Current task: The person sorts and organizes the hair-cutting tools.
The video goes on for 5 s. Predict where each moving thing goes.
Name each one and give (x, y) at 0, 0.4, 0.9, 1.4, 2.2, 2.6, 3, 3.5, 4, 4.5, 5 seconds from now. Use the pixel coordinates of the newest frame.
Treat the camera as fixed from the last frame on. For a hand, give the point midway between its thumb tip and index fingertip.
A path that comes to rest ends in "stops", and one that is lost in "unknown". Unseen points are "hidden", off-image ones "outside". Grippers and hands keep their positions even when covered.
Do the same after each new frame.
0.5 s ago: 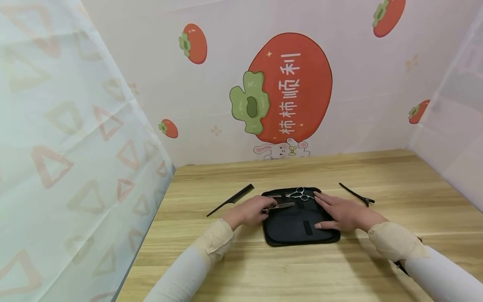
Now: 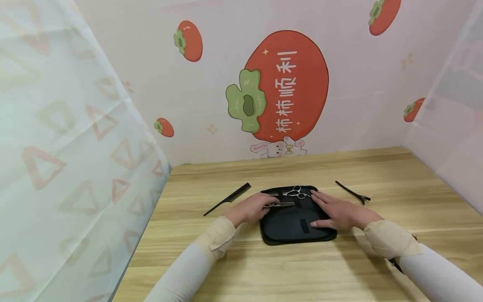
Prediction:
silver thinning shears: (278, 205) (279, 204) (285, 203) (290, 202) (288, 204) (286, 203) (289, 203) (291, 203) stops
left hand: (272, 206) (277, 206) (282, 205) (287, 205) (276, 206) (268, 208) (270, 207) (272, 206) (275, 206) stops

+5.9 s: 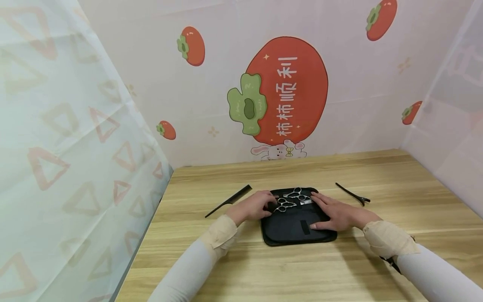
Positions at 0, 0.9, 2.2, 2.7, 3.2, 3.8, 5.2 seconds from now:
black tail comb: (229, 200) (231, 201) (230, 204) (229, 204) (231, 202) (250, 211) (285, 212)
left hand: (271, 210) (228, 201) (214, 208) (219, 208) (222, 207) (238, 215) (273, 218)

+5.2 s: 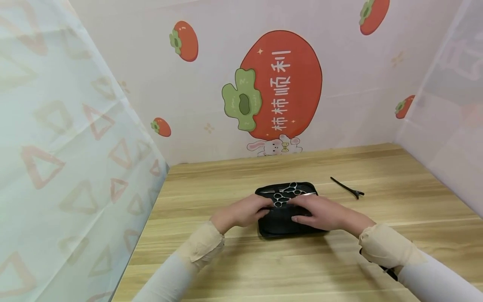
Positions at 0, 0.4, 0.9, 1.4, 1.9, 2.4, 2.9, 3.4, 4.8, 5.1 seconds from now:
black tail comb: (281, 206) (289, 207) (323, 206) (334, 213) (326, 216) (311, 219) (302, 218) (304, 217) (292, 218) (292, 219)
left hand: (269, 213) (279, 212) (271, 211) (269, 217) unknown
right hand: (287, 212) (294, 214) (322, 211) (338, 217) (330, 210) (313, 213) (312, 216) (327, 216) (317, 216) (316, 216)

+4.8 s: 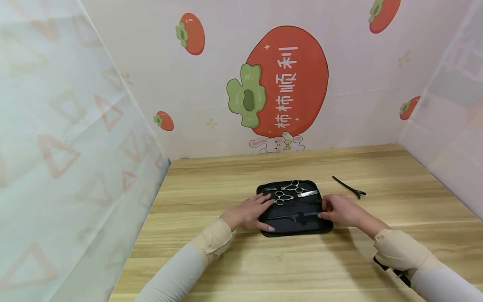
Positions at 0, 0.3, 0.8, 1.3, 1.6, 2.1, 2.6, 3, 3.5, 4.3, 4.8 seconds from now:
black hair clip: (349, 188) (349, 188) (349, 188) (349, 188) (349, 188) (349, 188) (349, 188) (349, 188) (348, 187) (347, 194) (326, 192)
right hand: (319, 215) (318, 215) (316, 216) (325, 216) (324, 216) (322, 218) (322, 216) (326, 201) (349, 188) (350, 200) (326, 203)

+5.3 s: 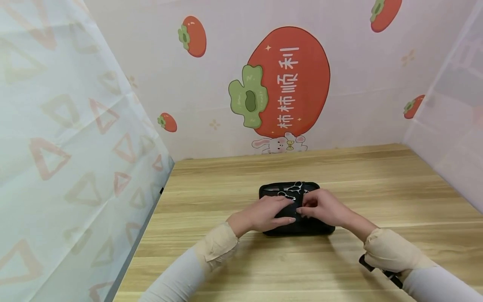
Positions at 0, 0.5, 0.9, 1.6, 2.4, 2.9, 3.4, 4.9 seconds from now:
black hair clip: (301, 200) (295, 204) (291, 204) (288, 215) (290, 213) (288, 218) (288, 220) (296, 220)
left hand: (292, 213) (284, 217) (272, 211) (271, 220) (274, 214) (273, 217) (274, 220) (283, 222)
right hand: (297, 214) (292, 213) (307, 205) stops

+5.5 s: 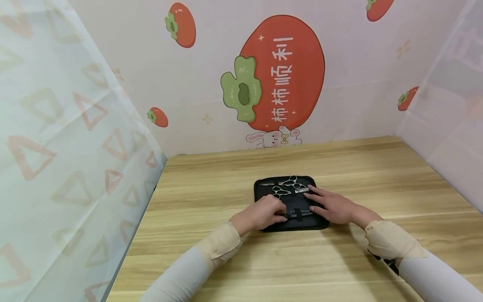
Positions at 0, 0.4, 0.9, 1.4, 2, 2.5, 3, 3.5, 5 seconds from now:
black zippered tool case: (291, 204) (291, 204) (291, 204) (291, 204) (292, 204) (291, 204) (292, 210) (292, 217) (293, 216)
left hand: (282, 221) (283, 220) (280, 213) (253, 191) (254, 198) (254, 194) (254, 199) (260, 219) (274, 218)
right hand: (304, 202) (304, 202) (306, 200) (317, 179) (313, 194) (314, 192) (318, 197) (326, 214) (329, 210)

